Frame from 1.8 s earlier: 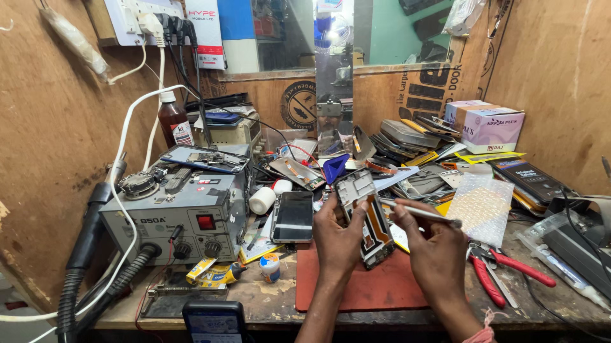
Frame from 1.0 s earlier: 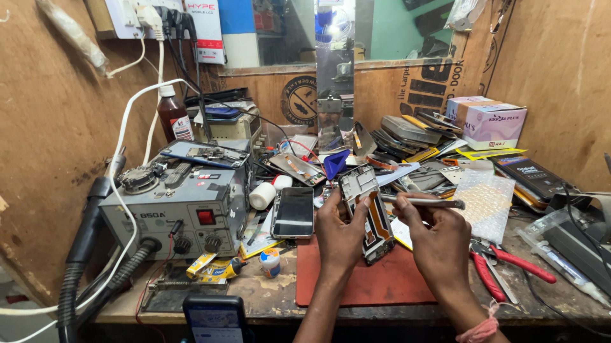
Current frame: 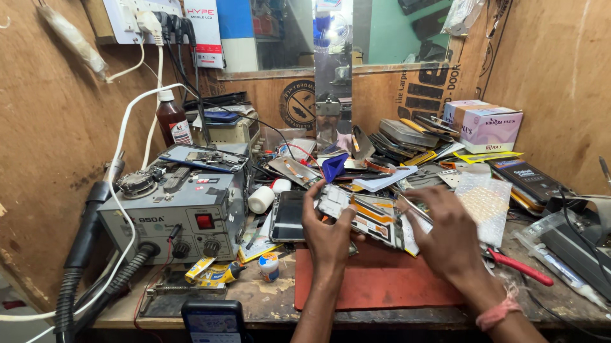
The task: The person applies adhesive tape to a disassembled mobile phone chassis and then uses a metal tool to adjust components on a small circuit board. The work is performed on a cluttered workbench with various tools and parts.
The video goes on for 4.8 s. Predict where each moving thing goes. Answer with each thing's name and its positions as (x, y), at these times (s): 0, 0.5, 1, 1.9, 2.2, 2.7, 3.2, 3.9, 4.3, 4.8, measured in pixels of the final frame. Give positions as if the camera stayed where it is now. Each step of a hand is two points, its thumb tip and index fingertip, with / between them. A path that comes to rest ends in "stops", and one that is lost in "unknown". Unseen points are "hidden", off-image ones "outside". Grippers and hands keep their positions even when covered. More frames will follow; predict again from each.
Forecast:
disassembled phone chassis: (363, 215) (376, 247) (387, 237) (389, 260) (392, 263) (396, 271) stops
slim metal tool: (416, 210) (450, 232) (450, 232) (450, 232) hidden hidden hidden hidden hidden hidden
white tape roll: (261, 199) (261, 199) (261, 199) (291, 185) (318, 195) (409, 228) (400, 221) (399, 230) (402, 227) (402, 233)
small green circuit board: (351, 249) (351, 249) (347, 252) (340, 241) (340, 241) hidden hidden hidden hidden hidden
left hand: (351, 209)/(328, 183) (283, 194)/(311, 189) (344, 253)/(334, 236) (278, 210)/(280, 202) (317, 169)/(331, 149) (393, 236)/(414, 188) (384, 231)/(376, 204) (383, 228)/(378, 226) stops
right hand: (401, 208)/(410, 197) (380, 279)/(379, 233) (379, 263)/(396, 219) (386, 286)/(381, 239) (392, 256)/(399, 211) (407, 240)/(409, 209) (407, 236)/(404, 220) (409, 240)/(402, 224) (413, 234)/(407, 226) (417, 237)/(406, 229)

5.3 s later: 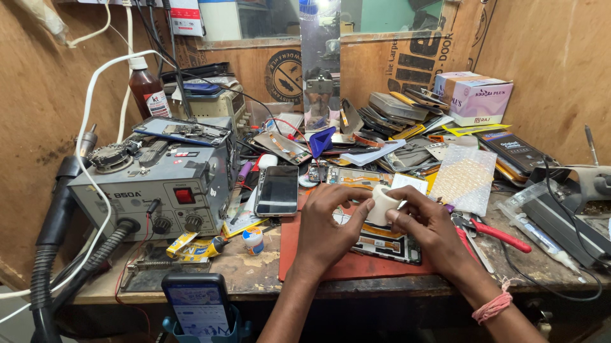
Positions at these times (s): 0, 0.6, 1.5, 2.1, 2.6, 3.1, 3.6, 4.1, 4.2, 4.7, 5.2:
white tape roll: (383, 206) (381, 207) (388, 212) (386, 213) (386, 214) (388, 215) (384, 218) (383, 218) (383, 217) (383, 217) (391, 208)
strip of translucent tape: hidden hidden hidden hidden hidden hidden hidden hidden hidden (358, 199) (341, 190)
left hand: (368, 204)/(367, 199) (356, 193)/(353, 192) (373, 211)/(370, 203) (367, 204)/(365, 206) (367, 205)/(369, 202) (374, 210)/(372, 207) (372, 211)/(366, 210) (366, 205)/(368, 206) (363, 202)/(367, 203) (352, 193)/(353, 195) (311, 177)/(318, 185)
right hand: (392, 215)/(384, 198) (395, 220)/(386, 204) (377, 224)/(381, 195) (375, 226)/(380, 198) (374, 229)/(378, 194) (375, 230)/(379, 198) (371, 236)/(376, 200) (369, 237)/(376, 201) (370, 234)/(378, 200) (370, 233)/(386, 201) (380, 217)/(402, 197)

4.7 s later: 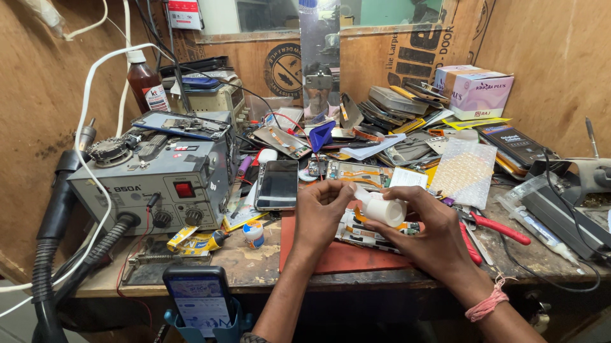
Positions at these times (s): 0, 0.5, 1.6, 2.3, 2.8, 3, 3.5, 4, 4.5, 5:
white tape roll: (385, 210) (392, 201) (240, 171) stops
strip of translucent tape: (360, 192) (342, 183) hidden (334, 181) (344, 188) (346, 188) (345, 190) (352, 193) (355, 197) (360, 203)
left hand: (353, 186)/(355, 188) (313, 171)/(319, 179) (326, 186)/(322, 183) (319, 176)/(324, 182) (330, 182)/(333, 185) (331, 184)/(336, 188) (333, 185)/(336, 188) (337, 188)/(343, 190) (344, 189)/(350, 187) (351, 198)/(354, 197)
right hand: (372, 225)/(387, 194) (381, 210)/(404, 190) (240, 178)/(260, 172) (359, 179)/(348, 183) (357, 195)/(356, 195) (360, 193)/(359, 193) (375, 189)/(354, 191) (366, 194)/(362, 199) (365, 197)/(364, 200) (365, 199)/(363, 204)

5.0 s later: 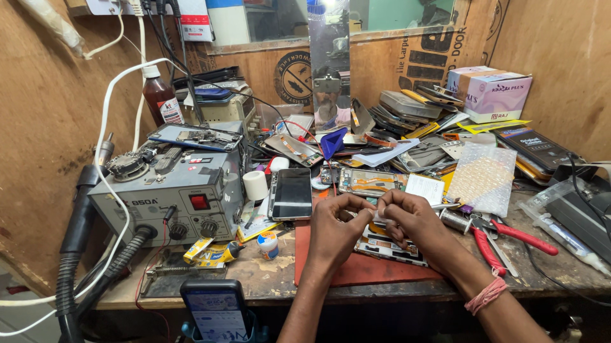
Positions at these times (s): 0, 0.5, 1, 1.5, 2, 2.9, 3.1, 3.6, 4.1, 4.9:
strip of translucent tape: (377, 214) (388, 210) (347, 192) (333, 190) (338, 195) (337, 197) (337, 198) (339, 198) (364, 197) (376, 203)
left hand: (368, 210)/(371, 209) (379, 208)/(380, 204) (347, 189)/(350, 186) (331, 188)/(334, 184) (336, 193)/(338, 193) (333, 196)/(336, 196) (333, 195)/(336, 195) (336, 196)/(338, 195) (355, 191)/(354, 188) (369, 201)/(370, 200)
right hand: (382, 210)/(381, 215) (391, 196)/(381, 207) (381, 203)/(377, 206) (352, 226)/(355, 218) (352, 218)/(358, 211) (349, 239)/(353, 230) (350, 240)/(353, 232) (360, 229)/(364, 225) (379, 201)/(376, 206) (387, 203)/(382, 204)

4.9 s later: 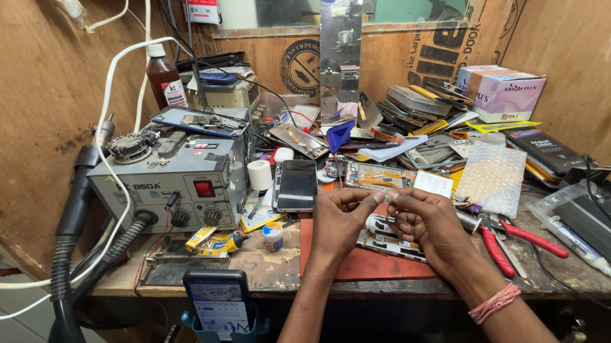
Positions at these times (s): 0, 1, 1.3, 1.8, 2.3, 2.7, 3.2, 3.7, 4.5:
strip of translucent tape: (386, 196) (372, 196) (371, 194) (385, 192) (388, 195) (332, 178) (336, 177) stops
left hand: (380, 194)/(380, 194) (364, 193)/(369, 197) (357, 191)/(367, 193) (374, 190)/(383, 183) (382, 194)/(385, 195) (333, 177)/(339, 181) (336, 176)/(342, 182) stops
right hand: (397, 197)/(391, 199) (379, 208)/(384, 198) (379, 204)/(385, 199) (401, 197)/(398, 202) (401, 193)/(401, 196) (379, 211)/(388, 206) (363, 222)/(368, 225) (364, 218)/(369, 220) (362, 224)/(366, 225)

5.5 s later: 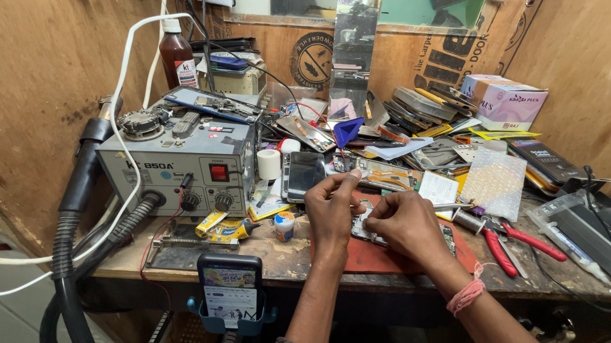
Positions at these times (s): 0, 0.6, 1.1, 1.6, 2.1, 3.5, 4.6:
strip of translucent tape: (357, 172) (357, 174) (357, 173) (357, 173) (379, 185) (387, 194) (395, 194)
left hand: (355, 172)/(360, 178) (356, 173)/(360, 178) (356, 172)/(361, 177) (356, 172)/(363, 178) (368, 180)/(368, 179) (380, 188)/(380, 193) (382, 192)/(384, 198)
right hand: (369, 222)/(377, 222) (366, 223)/(382, 219) (380, 231)/(375, 227) (382, 236)/(371, 213) (390, 193)/(388, 182) (410, 192)/(392, 199) (404, 193)/(402, 206)

